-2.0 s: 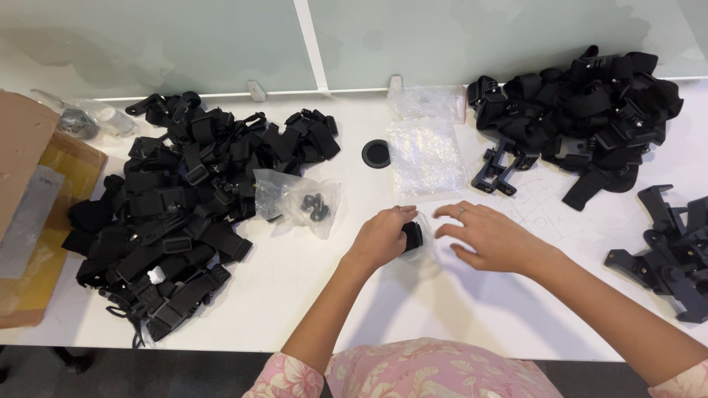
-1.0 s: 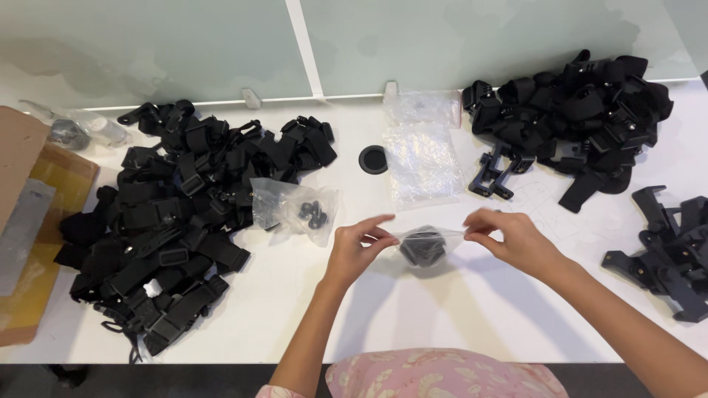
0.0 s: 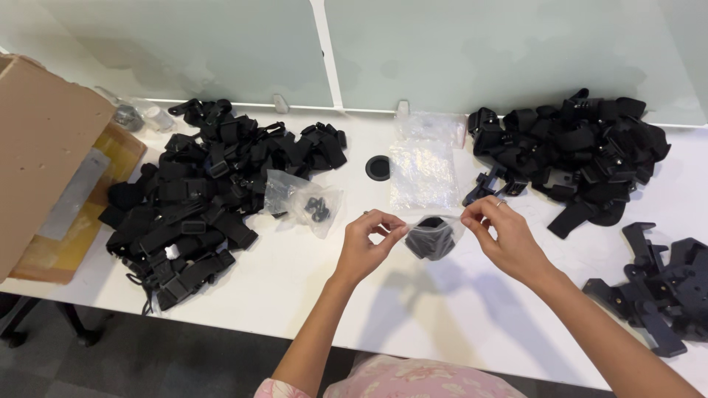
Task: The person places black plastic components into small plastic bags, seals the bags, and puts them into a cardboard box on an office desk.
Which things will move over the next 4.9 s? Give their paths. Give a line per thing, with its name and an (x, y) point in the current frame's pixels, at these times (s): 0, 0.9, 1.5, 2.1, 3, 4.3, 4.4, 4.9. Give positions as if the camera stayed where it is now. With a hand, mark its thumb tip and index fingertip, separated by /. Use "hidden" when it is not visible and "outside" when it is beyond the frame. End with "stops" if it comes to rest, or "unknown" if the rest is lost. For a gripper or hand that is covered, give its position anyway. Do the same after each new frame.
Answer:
clear zip bag with black component: (430, 237) (463, 245) (429, 273) (330, 285) (170, 232) outside outside (4, 157)
left hand: (404, 228)/(401, 221) (448, 233)/(443, 229) (419, 257)/(415, 256) (319, 268)/(314, 265) (149, 229)/(124, 231) outside outside (15, 152)/(4, 151)
right hand: (466, 221)/(467, 219) (496, 237)/(495, 230) (448, 257)/(450, 254) (333, 268)/(340, 261) (204, 210)/(205, 198) outside outside outside

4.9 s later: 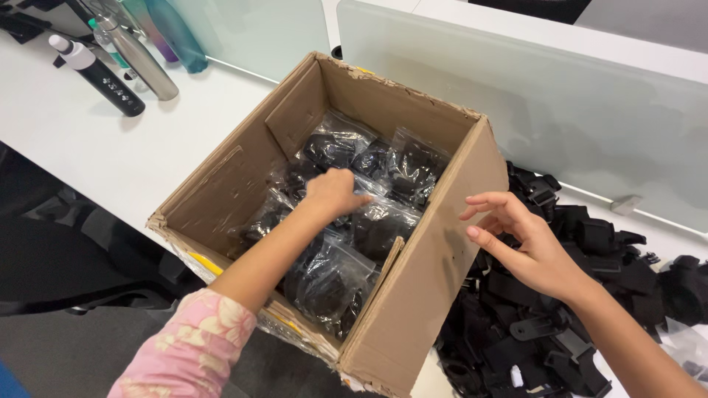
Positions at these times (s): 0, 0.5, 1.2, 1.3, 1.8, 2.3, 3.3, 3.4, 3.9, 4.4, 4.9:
left hand: (372, 202)/(346, 190) (528, 253)/(509, 198) outside/(671, 370) outside/(682, 370) outside outside outside outside outside outside outside
right hand: (475, 233)/(469, 204) (552, 294)/(544, 258) outside outside outside outside outside outside outside outside outside

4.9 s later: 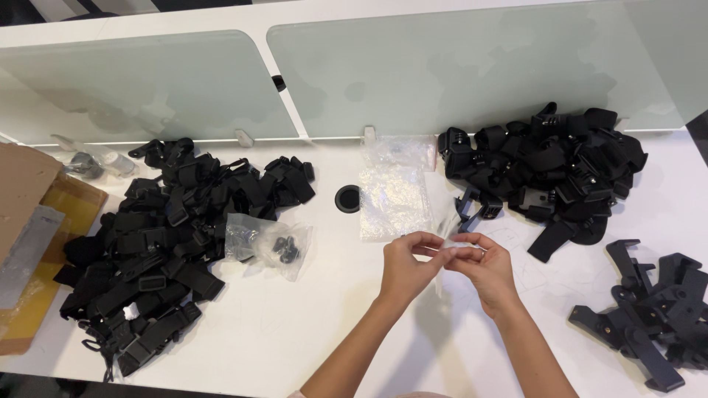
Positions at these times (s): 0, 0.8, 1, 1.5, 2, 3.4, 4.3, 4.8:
clear zip bag: (444, 249) (447, 247) (457, 234) (470, 244) (455, 196) (428, 258) (385, 277) (389, 290)
black strap mount: (598, 155) (598, 155) (598, 155) (598, 155) (589, 153) (452, 243) (386, 260) (389, 269)
left hand: (450, 251)/(441, 245) (415, 241)/(415, 235) (418, 245)/(419, 237) (424, 242)/(447, 225) (417, 216)/(429, 189) (414, 265)/(417, 222) (375, 288)/(372, 240) (375, 296)/(373, 247)
right hand: (448, 260)/(453, 239) (477, 251)/(477, 248) (463, 254)/(463, 250) (516, 226)/(527, 199) (566, 175)/(605, 145) (443, 268)/(456, 227) (383, 276)/(380, 237) (402, 289)/(403, 252)

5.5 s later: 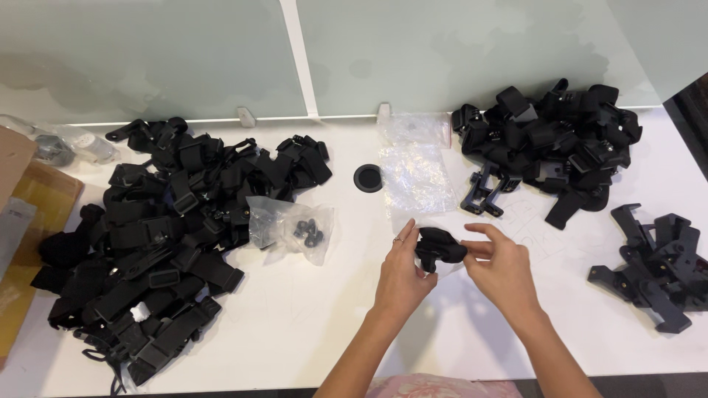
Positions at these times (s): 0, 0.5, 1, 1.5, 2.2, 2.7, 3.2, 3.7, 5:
clear zip bag: (440, 263) (434, 261) (432, 257) (432, 256) (397, 267) (402, 269) (401, 263) (398, 261) (405, 267)
black strap mount: (438, 248) (431, 247) (429, 246) (433, 252) (392, 265) (400, 270) (398, 261) (394, 258) (405, 260)
crumpled clear bag for small screws: (290, 228) (290, 228) (290, 228) (290, 228) (290, 228) (290, 228) (290, 228) (296, 231) (266, 243)
left hand: (433, 277)/(415, 227) (434, 278)/(411, 230) (437, 276)/(411, 227) (414, 251)/(414, 238) (370, 249)/(378, 243) (339, 253)/(341, 259) (237, 217)/(233, 210) (276, 213)/(275, 209) (340, 247)/(335, 233)
right hand: (471, 256)/(467, 230) (465, 252)/(453, 234) (463, 251)/(452, 235) (471, 250)/(458, 240) (424, 279)/(431, 267) (428, 273)/(430, 258) (423, 264)/(427, 256) (418, 258)/(423, 251) (420, 270)/(434, 268)

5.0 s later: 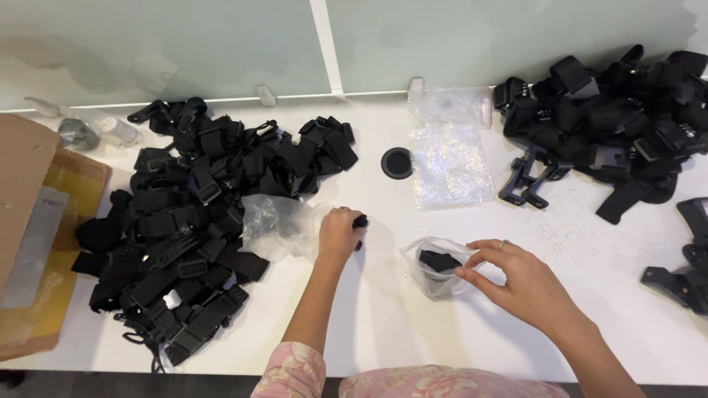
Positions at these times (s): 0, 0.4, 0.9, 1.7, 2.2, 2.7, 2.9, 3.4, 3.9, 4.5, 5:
clear zip bag: (438, 268) (441, 273) (445, 280) (463, 285) (465, 284) (460, 281) (461, 281) (464, 284) (465, 288) (467, 292) (487, 325)
black strap mount: (439, 268) (442, 269) (444, 279) (462, 286) (463, 285) (458, 284) (459, 284) (462, 288) (465, 293) (467, 297) (481, 329)
small black thumb screw: (361, 221) (382, 206) hidden hidden hidden hidden hidden hidden hidden hidden hidden
left hand: (366, 232)/(361, 218) (386, 219)/(379, 206) (435, 298)/(427, 271) (425, 274)/(421, 256) (427, 267)/(421, 252) (431, 262)/(428, 260) (437, 268)/(432, 261) (446, 275)/(443, 272) (456, 284)/(453, 280) (461, 296)/(464, 293) (474, 316)/(473, 310)
right hand: (455, 273)/(471, 269) (464, 281)/(475, 276) (487, 290)/(485, 278) (518, 272)/(517, 249) (507, 281)/(510, 264) (497, 275)/(500, 262) (495, 274)/(499, 267) (493, 272)/(495, 264) (483, 283)/(485, 276) (480, 303)/(479, 292) (497, 311)/(517, 305)

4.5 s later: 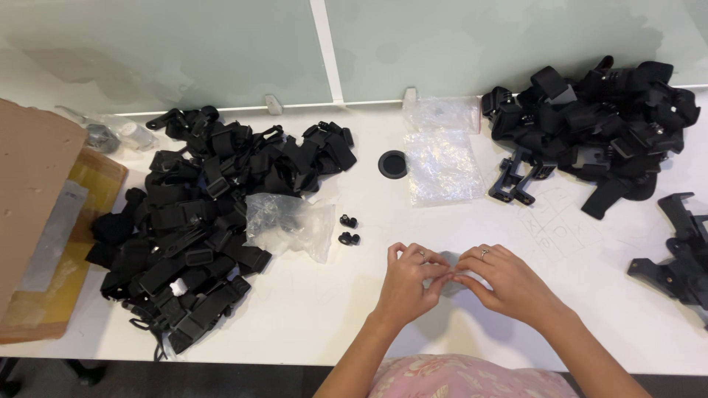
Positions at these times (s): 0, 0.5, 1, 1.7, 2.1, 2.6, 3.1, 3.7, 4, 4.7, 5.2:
clear zip bag: (449, 274) (467, 300) (490, 271) (289, 324) outside outside outside outside outside outside outside
black strap mount: (449, 279) (460, 301) (471, 268) (301, 302) (111, 361) (75, 276) outside outside outside hidden hidden
left hand: (444, 278)/(447, 275) (452, 288)/(452, 283) (470, 255)/(448, 259) (278, 284)/(256, 304) (65, 348)/(49, 365) (56, 294)/(9, 255) outside outside outside outside outside
right hand: (460, 283)/(460, 274) (475, 287)/(492, 281) (492, 244)/(528, 222) (344, 254)/(371, 236) (166, 306)/(193, 284) (65, 224)/(96, 224) outside outside outside outside outside

